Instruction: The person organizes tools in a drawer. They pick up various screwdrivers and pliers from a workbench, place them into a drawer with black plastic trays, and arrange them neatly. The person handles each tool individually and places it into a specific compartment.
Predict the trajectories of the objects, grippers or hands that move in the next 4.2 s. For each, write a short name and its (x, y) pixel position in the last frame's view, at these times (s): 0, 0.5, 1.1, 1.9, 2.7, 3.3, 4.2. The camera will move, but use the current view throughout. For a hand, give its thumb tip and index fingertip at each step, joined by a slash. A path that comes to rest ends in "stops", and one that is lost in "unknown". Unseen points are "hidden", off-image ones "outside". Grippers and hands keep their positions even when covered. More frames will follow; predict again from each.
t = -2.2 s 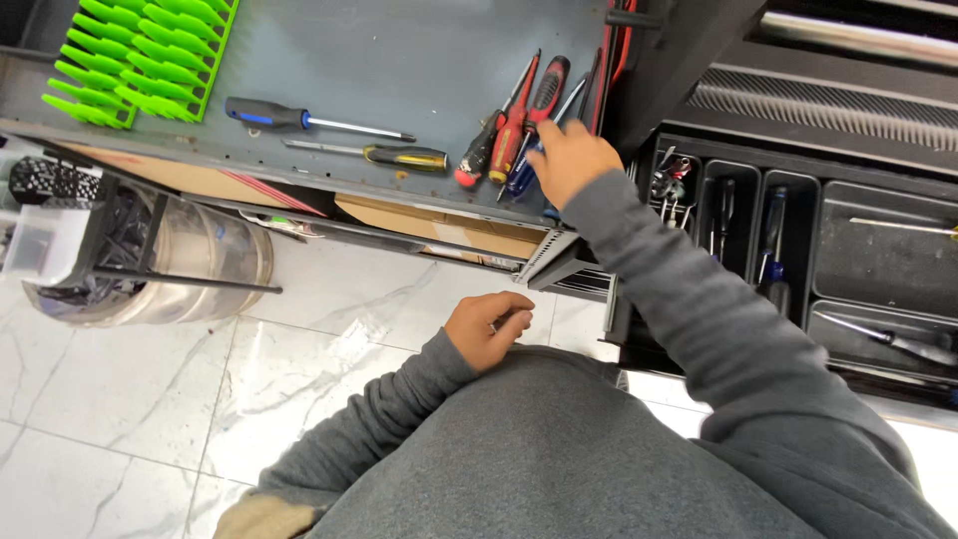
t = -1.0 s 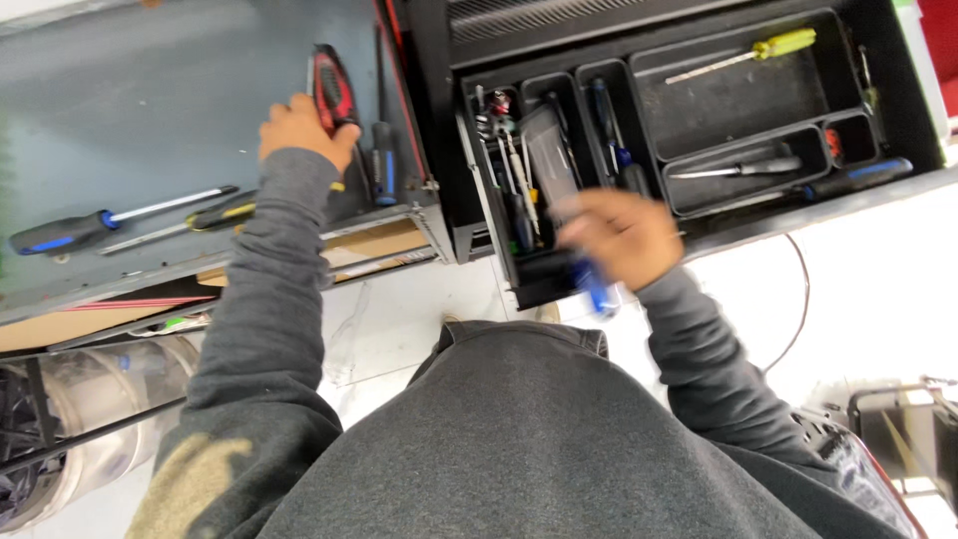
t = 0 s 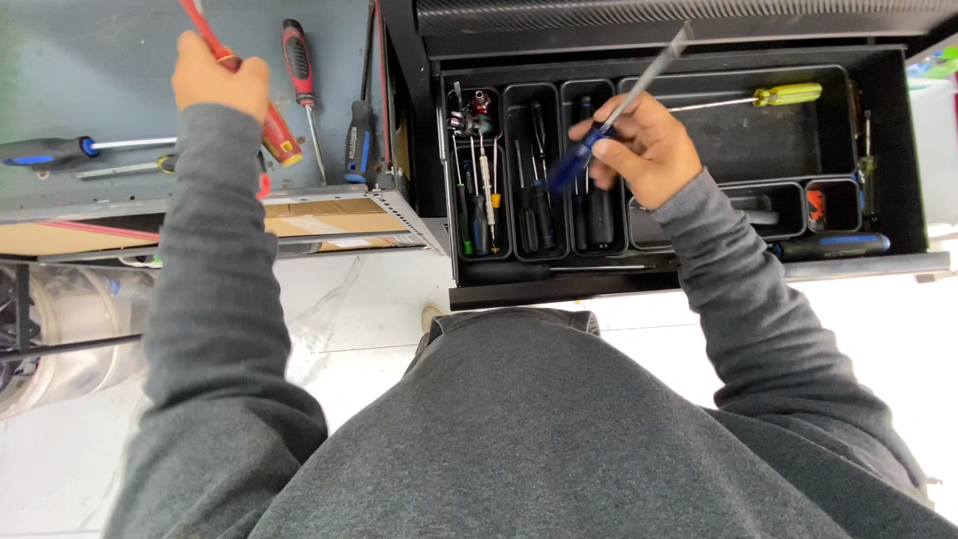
translucent blue-handled screwdriver: (606, 126) (526, 157) stops
red and yellow insulated screwdriver: (251, 97) (394, 222) (418, 242) (471, 247) (578, 193) (566, 187) (559, 191)
black screwdriver with red end cap: (257, 168) (391, 257) (409, 269) (451, 272) (466, 247) (489, 253) (491, 252)
left hand: (254, 73)/(225, 70) (408, 206)/(409, 184) (431, 230)/(432, 210) (496, 236)/(474, 210) (467, 218)/(485, 206) (490, 228)/(499, 198) (492, 248)/(497, 196)
right hand: (603, 142)/(604, 120) (541, 191)/(522, 182) (548, 182)/(537, 171) (471, 276)/(475, 234) (580, 212)/(581, 194) (566, 215)/(561, 189) (547, 210)/(568, 192)

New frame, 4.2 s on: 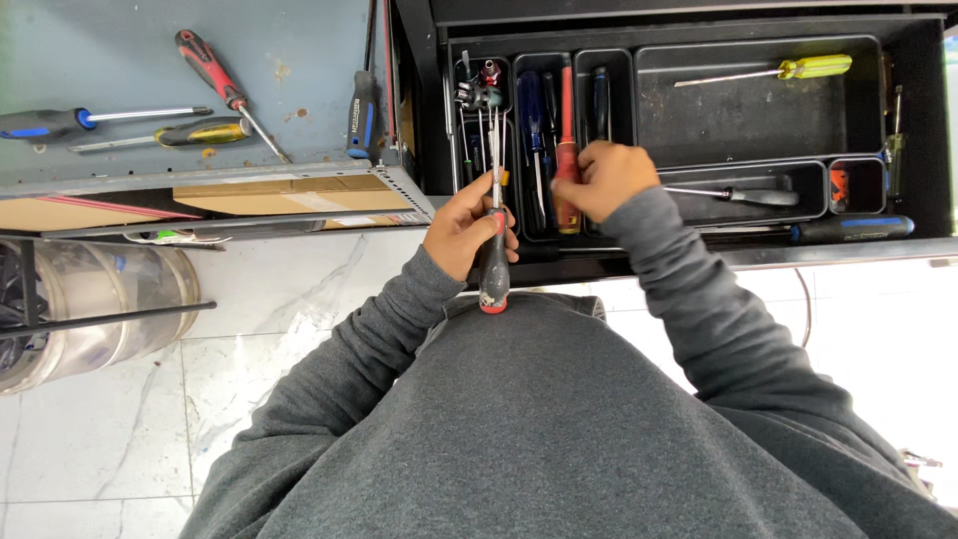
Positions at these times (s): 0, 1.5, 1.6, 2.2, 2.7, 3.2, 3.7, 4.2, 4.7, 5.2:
red and yellow insulated screwdriver: (567, 165) (552, 168) (552, 168) (552, 168) (552, 168) (552, 168) (551, 180) (559, 173) (508, 168) (515, 183)
black screwdriver with red end cap: (495, 228) (489, 231) (490, 232) (483, 224) (529, 175) (590, 191) (675, 147) (627, 147) (552, 133) (555, 130)
slim black screwdriver: (549, 111) hidden hidden (564, 80) (662, 69) (642, 218) (748, 168) (692, 156) (617, 156) (560, 156)
left hand: (496, 223)/(502, 168) (494, 221)/(493, 170) (495, 221)/(498, 172) (476, 218)/(501, 182) (534, 158)/(531, 131) (568, 169)/(588, 146) (557, 147)/(555, 147) (568, 126)/(556, 136) (495, 118)/(491, 133) (509, 137)/(509, 144)
right hand: (554, 184)/(577, 166) (548, 98)/(563, 76) (550, 97)/(563, 78) (577, 62)/(578, 71) (662, 91)/(643, 81) (611, 194)/(594, 172) (685, 139)/(675, 155) (628, 135)/(633, 155) (534, 154)/(576, 130) (561, 169)/(558, 126)

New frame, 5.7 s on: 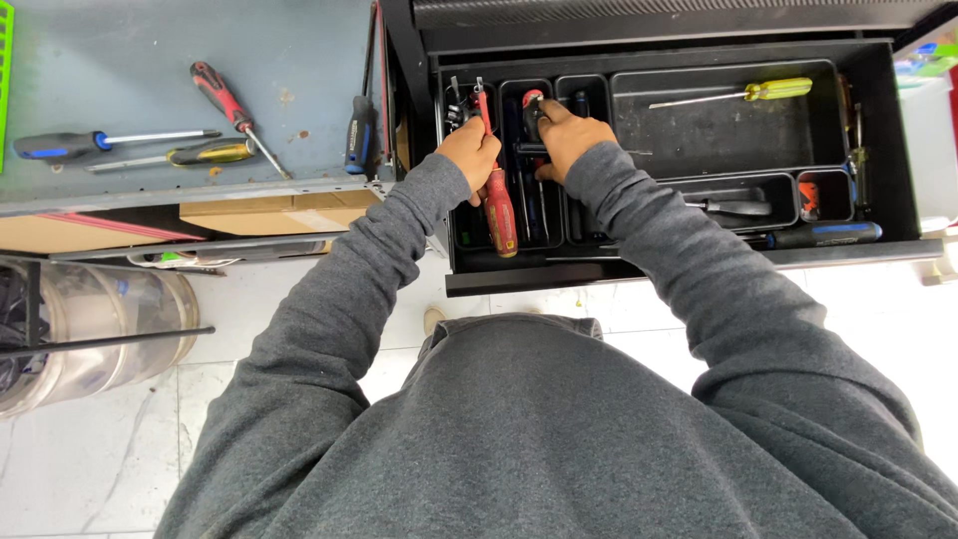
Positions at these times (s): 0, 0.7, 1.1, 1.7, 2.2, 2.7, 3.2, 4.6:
red and yellow insulated screwdriver: (494, 186) (509, 179) (544, 176) (544, 162) stops
long black and blue screwdriver with dark shaft: (362, 103) (362, 103) (362, 103) (362, 103) (362, 103) (362, 103) (362, 103) (380, 217)
slim black screwdriver: (533, 150) (556, 119) (626, 135) (614, 135) (526, 199) (522, 203) hidden (514, 200)
left hand: (495, 144)/(492, 152) (508, 131)/(505, 144) (544, 145)/(533, 149) (538, 180)/(533, 163) (498, 218)/(498, 217) (535, 278)/(510, 229) (530, 277)/(513, 243) (371, 302)/(346, 222)
right hand: (541, 176)/(541, 129) (545, 145)/(557, 121) (623, 142)/(619, 126) (612, 124)/(617, 126) (542, 206)/(516, 201) (526, 230)/(513, 202) (509, 228)/(504, 205) (360, 245)/(370, 190)

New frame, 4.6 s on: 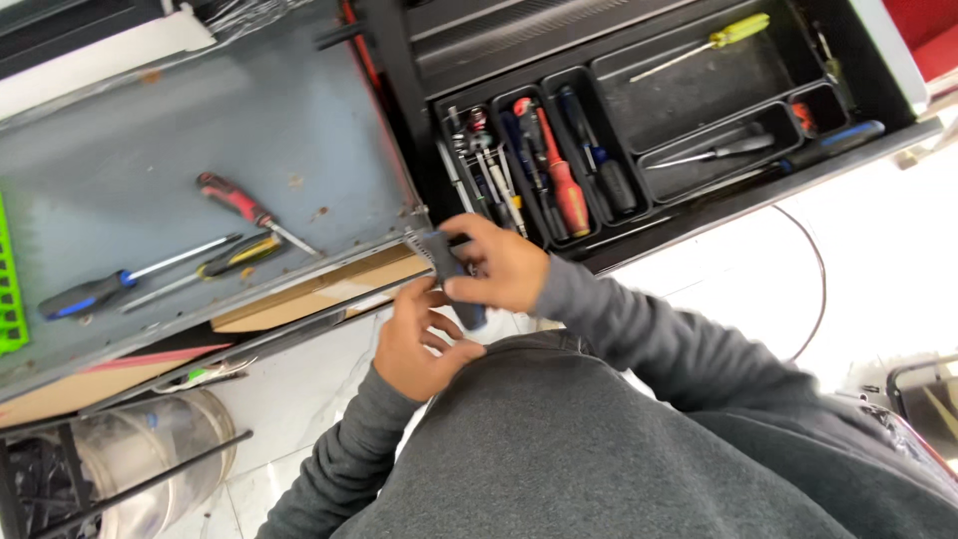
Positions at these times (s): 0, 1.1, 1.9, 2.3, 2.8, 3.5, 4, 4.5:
red and black flathead screwdriver: (259, 214) (259, 214) (259, 214) (259, 214) (259, 214) (273, 192) (498, 203) (532, 189)
long black and blue screwdriver with dark shaft: (446, 262) (653, 56) (671, 52) (663, 59) stops
translucent yellow-handled screwdriver: (711, 42) (731, 33) (722, 39) (714, 45) stops
left hand: (478, 344)/(424, 276) (641, 82)/(629, 56) (656, 101)/(644, 72) (574, 187)/(560, 174) (259, 272)/(250, 260) (277, 204)/(299, 198) (497, 168)/(482, 94) (530, 147)/(487, 93)
right hand: (444, 294)/(433, 239) (750, 29)/(749, 13) (750, 40)/(757, 14) (746, 41)/(753, 22) (684, 87)/(689, 68) (565, 205)/(563, 198) (527, 240)/(511, 207) (549, 223)/(535, 197)

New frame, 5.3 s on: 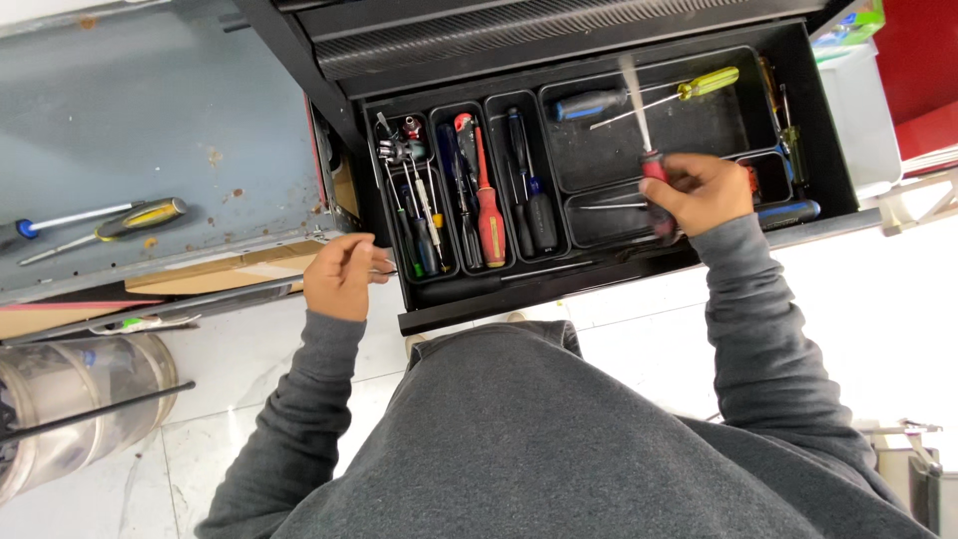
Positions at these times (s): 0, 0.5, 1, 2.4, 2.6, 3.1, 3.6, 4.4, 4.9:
red and black flathead screwdriver: (651, 162) (515, 190) (477, 202) (459, 185) (459, 185) (461, 184) (456, 184) (474, 162) (529, 168)
left hand: (366, 243)/(373, 237) (399, 253)/(387, 240) (409, 263)/(395, 248) (375, 252)/(380, 247) (405, 237)/(406, 219) (442, 241)/(444, 226) (447, 258)/(453, 251) (440, 247)/(448, 241) (486, 223)/(467, 221)
right hand: (637, 184)/(653, 159) (513, 208)/(525, 196) (471, 215)/(493, 203) (539, 126)/(535, 118) (508, 175)/(507, 175) (440, 201)/(477, 181) (444, 200)/(478, 186) (476, 171)/(499, 157) (506, 164)/(512, 172)

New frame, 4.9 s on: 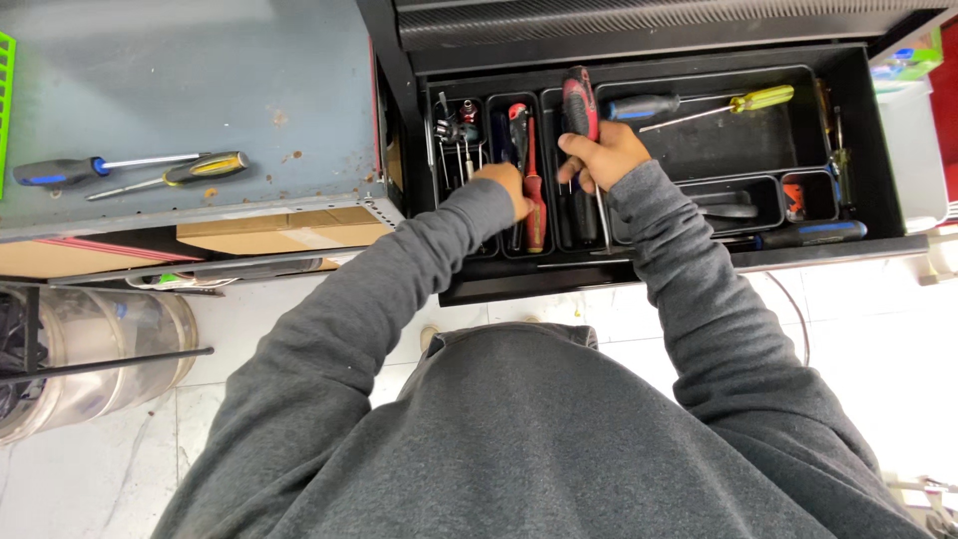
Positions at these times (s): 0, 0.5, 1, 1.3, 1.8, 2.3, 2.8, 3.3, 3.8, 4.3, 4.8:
red and black flathead screwdriver: (588, 142) (495, 153) (452, 165) (442, 169) (452, 177) (488, 167) (492, 140) (492, 120) (488, 157) (496, 155) (489, 180)
slim black screwdriver: (516, 217) (482, 199) hidden hidden hidden (478, 205) (474, 186) (476, 167) (472, 195) (476, 200) (472, 218)
black-handled screwdriver with steel shaft: hidden hidden hidden hidden hidden hidden hidden (534, 177) (568, 180) (568, 184) (564, 194)
left hand: (532, 202)/(512, 199) (498, 154)/(501, 154) (475, 162)/(466, 169) (462, 160)/(462, 171) (468, 169)/(468, 175) (503, 152)/(510, 168) (514, 125)/(502, 142) (515, 105)/(503, 123) (509, 141)/(499, 158) (510, 143)/(505, 146) (505, 175)/(498, 183)
right hand: (563, 140)/(567, 148) (501, 144)/(503, 162) (505, 169)/(509, 151) (511, 172)/(506, 153) (506, 177)/(514, 143) (512, 147)/(527, 137) (491, 177)/(488, 163) (509, 172)/(510, 177) (537, 152)/(539, 160) (517, 167)/(518, 163) (529, 195)/(522, 186)

